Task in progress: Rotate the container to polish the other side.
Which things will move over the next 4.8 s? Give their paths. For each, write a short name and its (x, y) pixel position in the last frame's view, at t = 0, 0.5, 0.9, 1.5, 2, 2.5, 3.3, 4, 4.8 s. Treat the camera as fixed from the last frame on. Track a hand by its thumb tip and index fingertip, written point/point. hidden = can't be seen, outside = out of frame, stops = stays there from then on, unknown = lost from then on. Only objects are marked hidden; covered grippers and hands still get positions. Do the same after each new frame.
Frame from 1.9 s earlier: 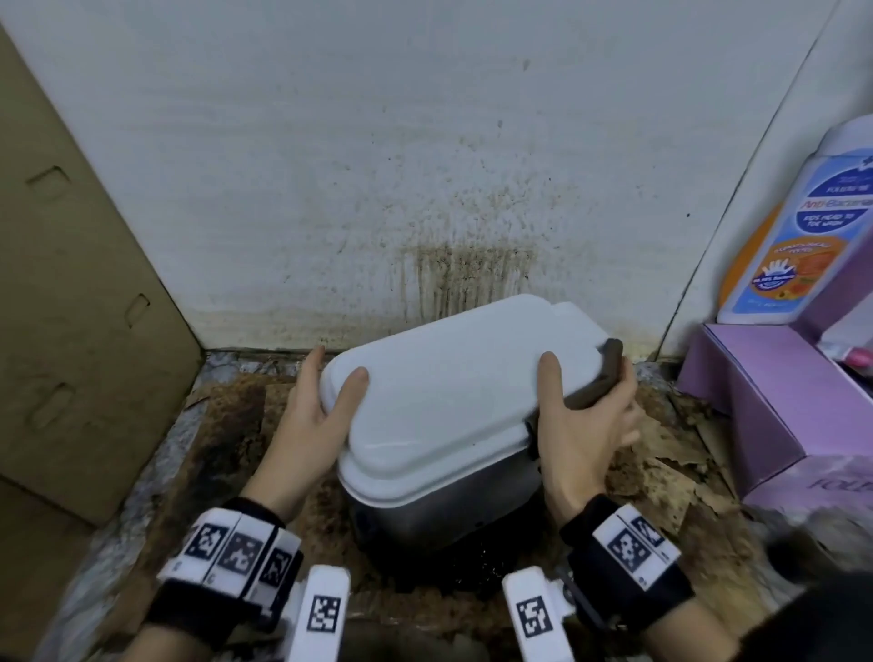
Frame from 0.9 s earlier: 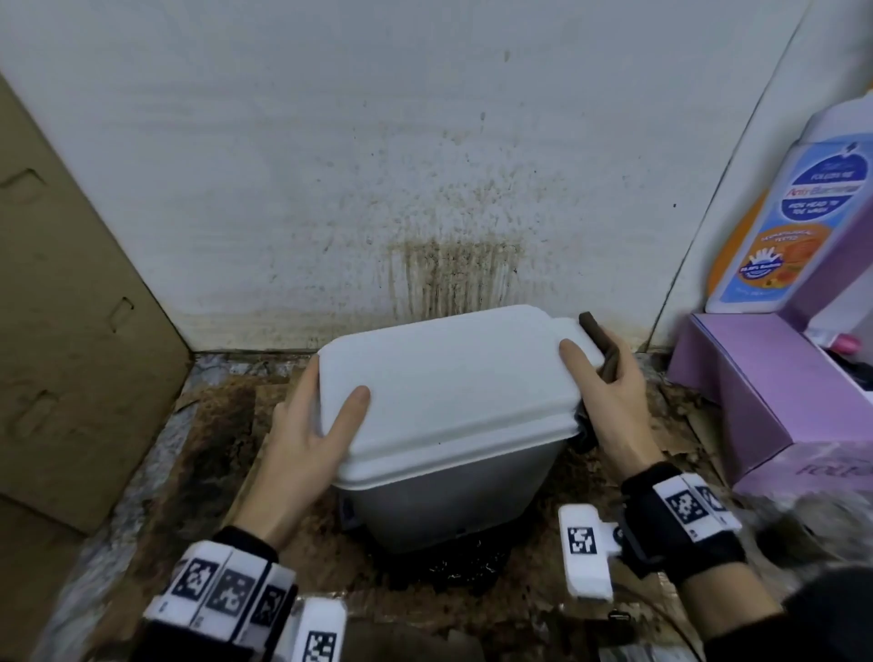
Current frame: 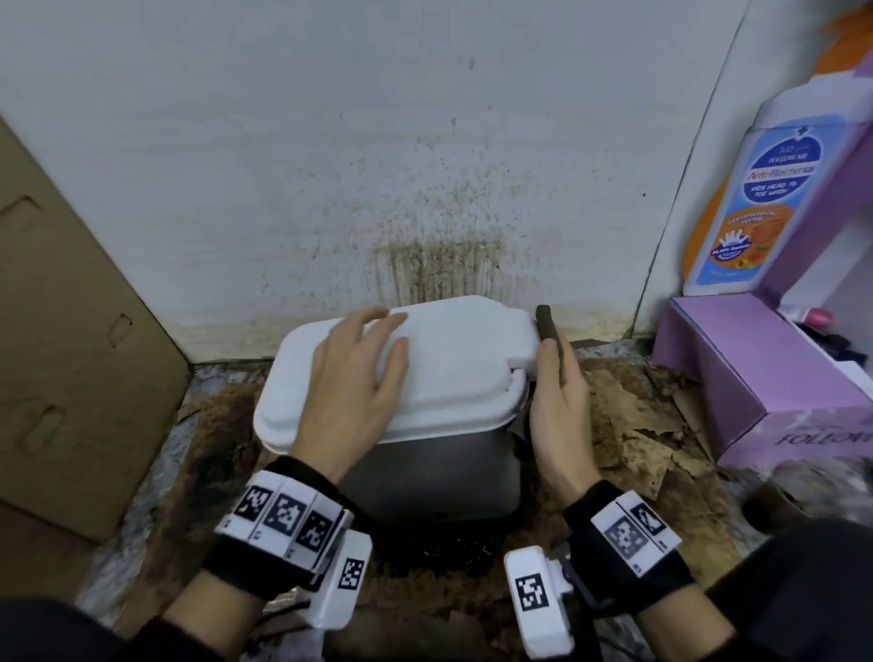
white lidded plastic bin: (409, 403) (358, 402) (347, 393) (343, 387) (344, 387) (334, 386) stops
dark folded sanding sheet: (543, 348) (455, 363) (413, 371) (449, 410) (421, 391) (459, 421) (402, 382) (408, 379) (459, 415)
left hand: (398, 340)/(401, 318) (452, 321)/(442, 278) (420, 315)/(411, 278) (386, 308)/(379, 271) (394, 313)/(387, 275) (387, 307)/(380, 271) (385, 307)/(377, 272) (394, 308)/(386, 274) (372, 305)/(369, 270)
right hand: (553, 341)/(548, 313) (467, 321)/(446, 298) (435, 314)/(421, 305) (457, 397)/(458, 367) (438, 372)/(437, 338) (471, 408)/(469, 380) (417, 363)/(414, 324) (427, 353)/(424, 322) (472, 403)/(471, 376)

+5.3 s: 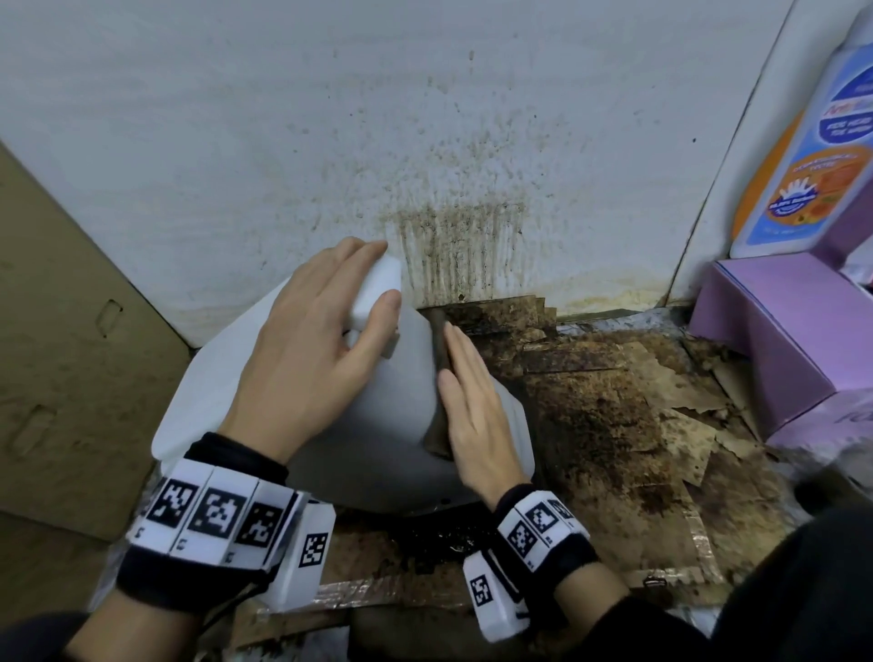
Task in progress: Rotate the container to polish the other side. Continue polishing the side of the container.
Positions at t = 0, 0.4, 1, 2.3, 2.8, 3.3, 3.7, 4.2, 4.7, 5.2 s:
white lidded plastic bin: (344, 396) (344, 398) (355, 395) (468, 405) (463, 406) (469, 400) (474, 397) (484, 386) (458, 391) (407, 396)
dark folded sanding sheet: (439, 385) (504, 422) (463, 309) (640, 352) (631, 411) (603, 334) (593, 339) (590, 376) (557, 389) (487, 390)
left hand: (389, 294)/(381, 248) (385, 292)/(379, 246) (446, 282)/(435, 225) (373, 363)/(321, 315) (354, 326)/(305, 310) (422, 375)/(328, 369) (444, 380)/(355, 344) (428, 325)/(408, 300) (412, 325)/(388, 303) (462, 366)/(430, 313)
right hand: (447, 369)/(449, 326) (511, 411)/(512, 382) (479, 280)/(458, 236) (593, 340)/(629, 308) (636, 377)/(644, 350) (573, 307)/(563, 290) (553, 337)/(542, 309) (546, 377)/(585, 344) (554, 385)/(559, 351) (491, 384)/(484, 345)

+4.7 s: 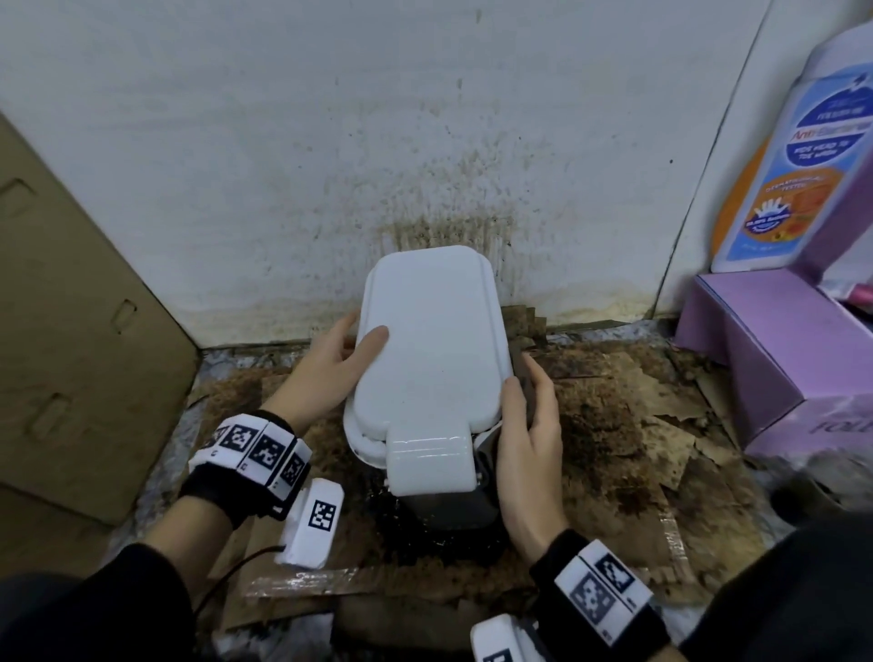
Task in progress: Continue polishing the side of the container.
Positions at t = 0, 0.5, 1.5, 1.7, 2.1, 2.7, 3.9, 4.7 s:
white lidded plastic bin: (431, 382) (381, 383) (355, 379) (350, 379) (353, 378) (351, 378) (348, 368) (344, 369)
dark folded sanding sheet: (518, 382) (454, 381) (466, 448) (448, 438) (400, 404) (398, 397) (398, 333) (433, 373)
left hand: (390, 321)/(374, 304) (428, 356)/(407, 311) (366, 369)/(334, 310) (362, 369)/(331, 312) (360, 368)/(331, 310) (365, 368)/(336, 307) (361, 370)/(336, 308) (352, 371)/(328, 311)
right hand: (515, 377)/(523, 349) (456, 374)/(453, 341) (472, 441)/(470, 414) (459, 424)/(457, 396) (414, 407)/(408, 362) (412, 376)/(410, 343) (395, 295)/(400, 281) (434, 354)/(441, 333)

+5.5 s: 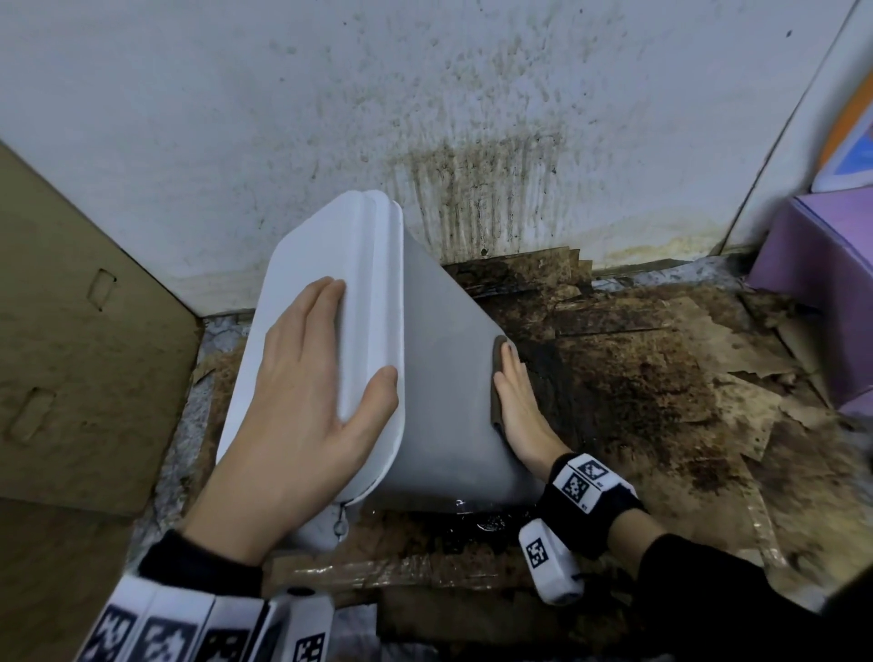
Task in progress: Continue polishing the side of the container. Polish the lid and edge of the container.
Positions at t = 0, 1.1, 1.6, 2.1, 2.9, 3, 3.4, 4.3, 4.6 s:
white lidded plastic bin: (372, 366) (378, 380) (442, 386) (483, 379) (485, 365) (487, 366) (493, 362) (497, 365) (487, 366)
dark folded sanding sheet: (498, 385) (485, 404) (556, 323) (501, 337) (478, 315) (479, 356) (496, 256) (536, 201) (597, 202)
left hand: (387, 370)/(342, 280) (438, 359)/(378, 266) (492, 315)/(481, 245) (513, 500)/(396, 313) (507, 486)/(391, 317) (507, 492)/(385, 320) (511, 489)/(389, 313) (457, 416)/(395, 391) (371, 378)/(366, 340)
right hand: (499, 373)/(506, 341) (494, 403)/(491, 360) (575, 307)/(547, 261) (498, 408)/(455, 342) (472, 363)/(410, 305) (480, 431)/(408, 369) (483, 285)/(434, 244) (474, 185)/(451, 174) (538, 166)/(515, 151)

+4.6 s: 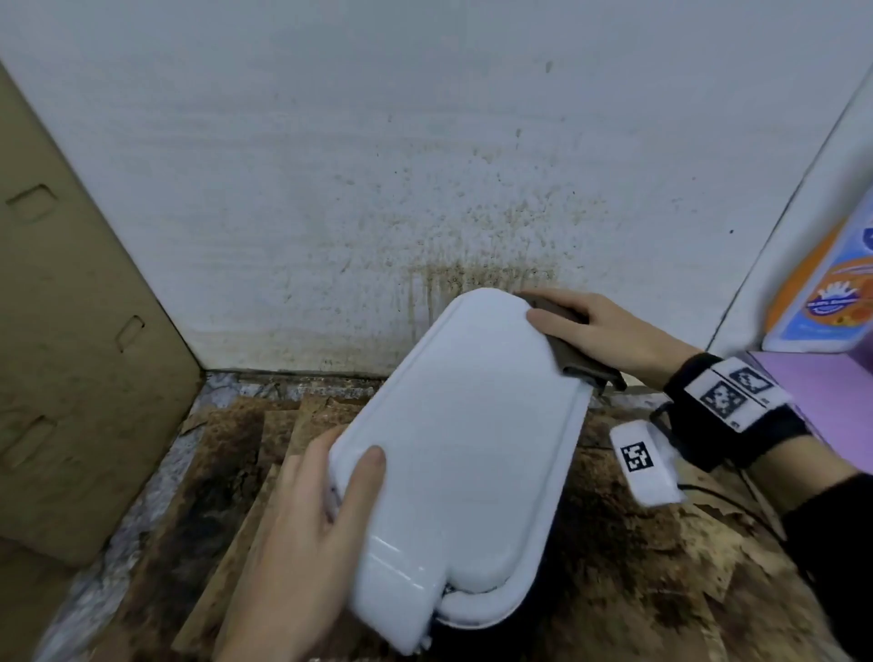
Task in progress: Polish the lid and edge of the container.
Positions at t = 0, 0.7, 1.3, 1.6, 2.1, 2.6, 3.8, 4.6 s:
white lidded plastic bin: (467, 464) (445, 458) (458, 456) (466, 464) (468, 472) (371, 474) (344, 458) (331, 457)
dark folded sanding sheet: (570, 341) (584, 403) (612, 416) (620, 456) (614, 464) (508, 432) (491, 463) (483, 460)
left hand: (374, 461)/(371, 426) (315, 387)/(326, 421) (344, 426)/(293, 398) (347, 388)/(307, 351) (373, 374)/(351, 346) (461, 357)/(451, 313) (416, 374)/(415, 317) (384, 374)/(390, 317)
right hand: (526, 308)/(511, 291) (568, 355)/(565, 328) (577, 372)/(588, 337) (605, 405)/(630, 370) (637, 413)/(629, 379) (516, 384)/(490, 355) (510, 446)/(509, 416) (497, 439)/(495, 410)

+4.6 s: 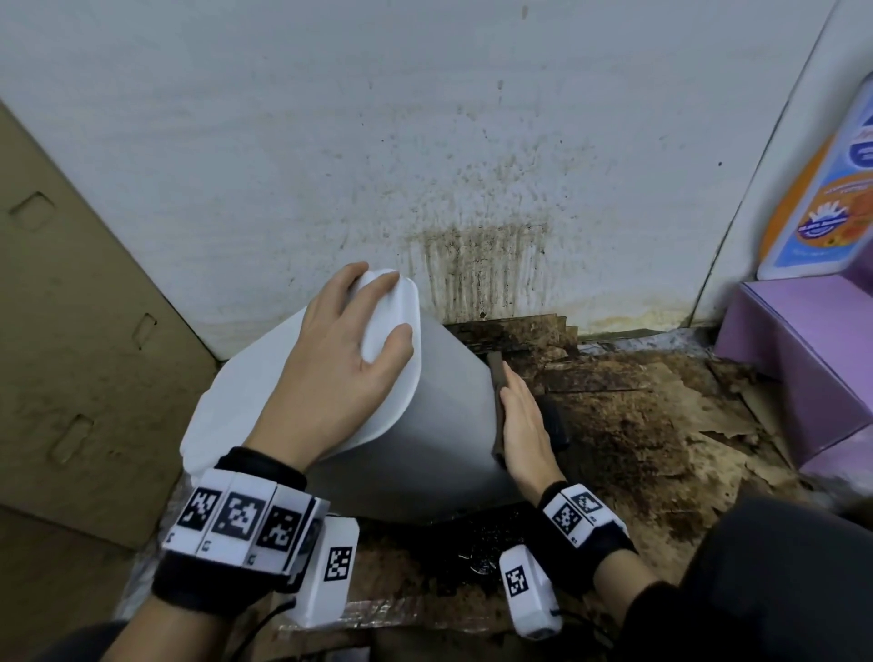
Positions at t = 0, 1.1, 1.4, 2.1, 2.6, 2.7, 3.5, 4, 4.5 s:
white lidded plastic bin: (362, 407) (365, 407) (365, 401) (359, 401) (353, 406) (354, 407) (360, 408) (370, 412) (436, 409)
dark folded sanding sheet: (498, 407) (457, 366) (454, 375) (429, 358) (492, 399) (490, 398) (505, 410) (471, 328) (556, 339)
left hand: (401, 326)/(398, 275) (426, 332)/(419, 280) (424, 326)/(417, 274) (409, 325)/(404, 273) (386, 326)/(384, 275) (389, 328)/(387, 276) (409, 327)/(403, 272) (438, 314)/(409, 260) (404, 324)/(407, 290)
right hand: (509, 384)/(504, 360) (479, 330)/(457, 305) (480, 365)/(466, 320) (453, 328)/(437, 291) (507, 368)/(490, 351) (499, 358)/(479, 351) (506, 389)/(510, 364) (483, 312)/(462, 280) (512, 329)/(542, 268)

